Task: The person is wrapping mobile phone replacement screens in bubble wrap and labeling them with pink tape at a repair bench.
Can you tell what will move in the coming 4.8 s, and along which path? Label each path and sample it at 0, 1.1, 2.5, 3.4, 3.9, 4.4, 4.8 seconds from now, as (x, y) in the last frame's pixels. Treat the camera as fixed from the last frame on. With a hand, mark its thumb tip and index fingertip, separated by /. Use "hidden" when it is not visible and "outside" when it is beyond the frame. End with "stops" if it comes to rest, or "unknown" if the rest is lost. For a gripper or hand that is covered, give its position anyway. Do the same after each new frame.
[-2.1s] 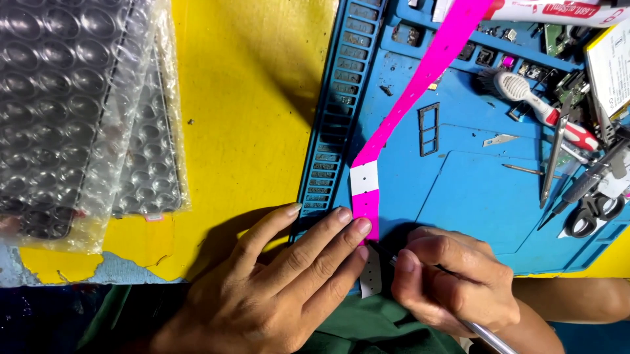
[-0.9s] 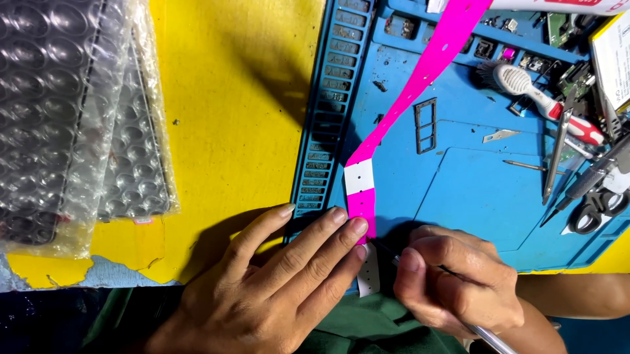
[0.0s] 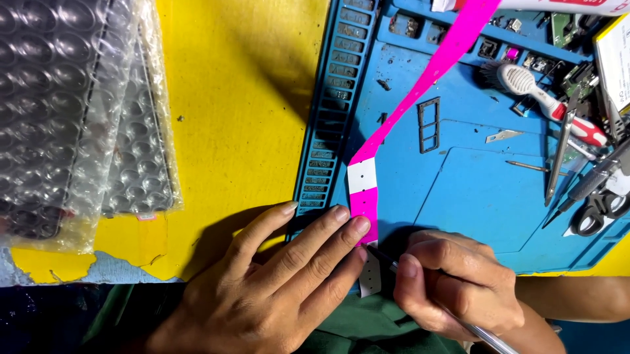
pink label tape strip: (362, 176) (363, 174) outside hidden hidden outside hidden
ballpoint pen: (455, 317) (464, 322) outside outside outside outside outside
bubble-wrapped phone screen: (143, 138) (143, 138) (143, 138) (143, 138) (143, 138) (143, 138) (91, 93)
bubble-wrapped phone screen: (54, 113) (54, 113) (54, 113) (54, 113) (54, 113) (54, 113) outside
left hand: (345, 290)/(362, 248) (346, 291)/(362, 248) (382, 270)/(386, 233) unknown
right hand: (396, 259)/(435, 291) (401, 258)/(443, 295) (448, 350)/(440, 343) outside/(469, 342) outside outside (473, 353)/(480, 351)

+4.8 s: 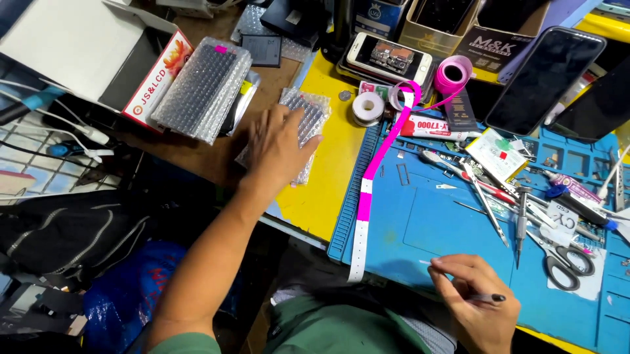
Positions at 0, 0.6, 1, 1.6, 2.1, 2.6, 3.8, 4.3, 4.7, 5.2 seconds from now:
ballpoint pen: (482, 297) (498, 303) (535, 304) (557, 309) (540, 255) (514, 238) (539, 237) (513, 259) (509, 255) (533, 271)
bubble-wrapped phone screen: (305, 148) (291, 89) (363, 138) (419, 189) (430, 197) (429, 196) (434, 200) (439, 217) (383, 166) (201, 80)
bubble-wrapped phone screen: (287, 123) (294, 136) stops
small pink label: (426, 262) (441, 268) (467, 257) (487, 261) (462, 205) (445, 187) (442, 185) (439, 185) (401, 131) (222, 43)
left hand: (318, 139)/(301, 111) (286, 107)/(289, 99) (352, 137)/(358, 122) (411, 187)/(423, 165) (433, 189)/(445, 177) (433, 189)/(449, 180) (437, 186)/(444, 179) (454, 192)/(454, 188) (370, 169)/(370, 148) (209, 65)/(183, 43)
right hand: (434, 272)/(434, 263) (447, 271)/(447, 266) (475, 265)/(479, 261) (494, 271)/(500, 266) (470, 213)/(482, 206) (453, 195)/(489, 177) (461, 199)/(512, 180) (453, 228)/(464, 235) (455, 222)/(452, 216) (493, 241)/(476, 243)

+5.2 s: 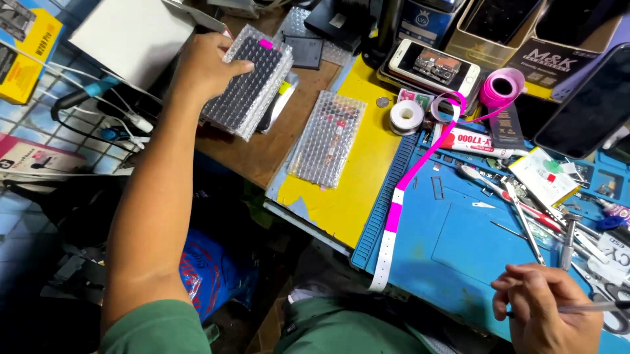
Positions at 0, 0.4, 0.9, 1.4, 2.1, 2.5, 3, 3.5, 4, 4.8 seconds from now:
ballpoint pen: (576, 308) (580, 310) (525, 295) (548, 296) (586, 298) (591, 284) outside outside outside (627, 293)
bubble-wrapped phone screen: (328, 139) (328, 139) (337, 146) (461, 224) (452, 244) (442, 248) (462, 236) (454, 297) (455, 302) (440, 302)
left hand: (252, 65)/(229, 42) (305, 94)/(292, 81) (349, 136)/(336, 99) (421, 202)/(435, 158) (447, 266)/(485, 214) (423, 277)/(474, 217) (452, 227)/(475, 225) (441, 310)/(441, 304) (435, 323)/(440, 311) (433, 332)/(437, 314)
right hand: (531, 269)/(511, 269) (540, 278)/(513, 279) (481, 270)/(465, 270) (475, 244)/(489, 269) (525, 271)/(516, 262) (519, 266)/(504, 269) (619, 283)/(572, 286) (550, 281)/(553, 276) (562, 278)/(562, 270) (543, 267)/(544, 258)

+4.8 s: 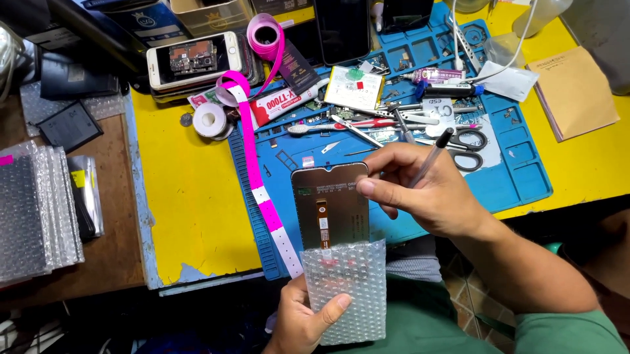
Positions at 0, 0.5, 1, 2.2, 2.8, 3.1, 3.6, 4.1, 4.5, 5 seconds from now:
pink label tape strip: (261, 195) (261, 195) (261, 195) (254, 194) (258, 197) (269, 197) (279, 195) stops
ballpoint pen: (426, 164) (415, 226) (419, 238) (359, 206) (351, 207) (334, 217) (320, 211) (336, 224) (320, 226) (318, 228)
bubble-wrapped phone screen: (340, 261) (360, 301) (338, 312) (177, 218) stops
left hand: (346, 294)/(348, 269) (350, 310)/(353, 295) (316, 311)/(313, 278) (282, 262)/(284, 245) (284, 247)/(292, 238) (282, 249)/(292, 235) (287, 242)/(279, 222) (286, 240)/(281, 218) (280, 235)/(280, 220) (269, 236)/(283, 222)
right hand: (364, 189)/(363, 178) (369, 245)/(358, 223) (381, 243)/(365, 247) (345, 210)/(342, 211) (337, 209)/(334, 206) (319, 219)/(315, 214) (305, 211)/(304, 203) (310, 226)/(321, 221) (299, 222)/(314, 224) (301, 225)/(313, 224)

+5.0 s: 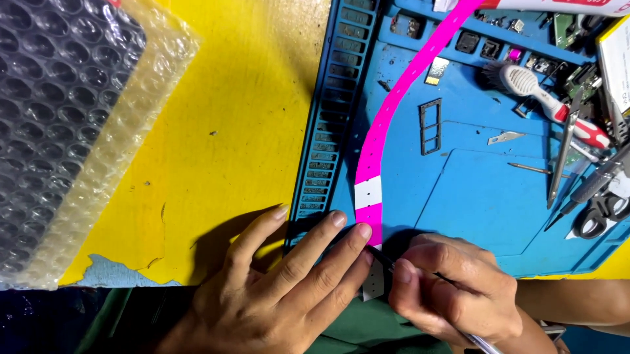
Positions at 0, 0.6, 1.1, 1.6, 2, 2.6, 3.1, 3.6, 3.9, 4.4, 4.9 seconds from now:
ballpoint pen: (461, 327) (460, 321) (462, 323) (462, 323) (460, 317) (457, 316) (454, 322) (457, 323) (457, 323) (460, 321) outside
left hand: (352, 298)/(370, 258) (355, 288)/(373, 252) (355, 290)/(374, 252) (355, 287)/(375, 249) (357, 291)/(373, 249) (358, 289)/(373, 249) (360, 285)/(371, 250) (360, 283)/(372, 250) (359, 285)/(371, 248) (358, 287)/(373, 247) (360, 309)/(368, 277)
right hand: (393, 266)/(435, 295) (399, 269)/(435, 293) (398, 264)/(437, 291) (401, 263)/(447, 295) (406, 265)/(443, 295) (404, 269)/(442, 295) (397, 266)/(437, 296) (397, 265)/(445, 300) (400, 266)/(446, 298) (406, 264)/(452, 299) (612, 343)/(535, 339)

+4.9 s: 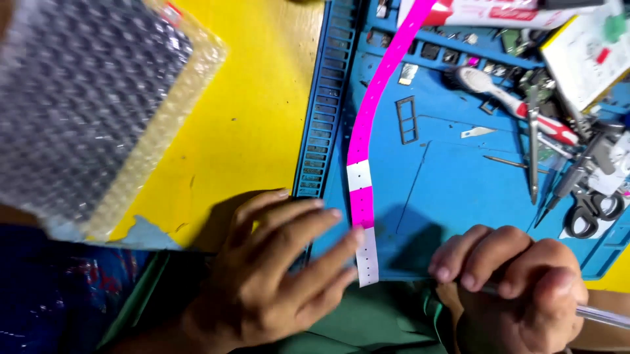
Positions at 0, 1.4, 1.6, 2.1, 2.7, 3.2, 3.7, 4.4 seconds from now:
pink label tape strip: (359, 176) outside outside hidden hidden hidden hidden hidden
ballpoint pen: (551, 304) outside outside outside outside outside outside outside
bubble-wrapped phone screen: (93, 113) (93, 113) (93, 113) (114, 87) (330, 229) (433, 237) (448, 227) (443, 239)
small pink label: hidden hidden hidden hidden (509, 311) (518, 313) (583, 341) outside
left hand: (354, 264)/(361, 235) outside/(476, 231) outside/(447, 219) (121, 95)/outside unknown
right hand: (560, 281)/(507, 294) (453, 339)/(473, 350) (444, 341)/(455, 346) (488, 320)/(493, 318) (506, 317)/(516, 319) (518, 319)/(531, 320) (580, 340)/outside outside

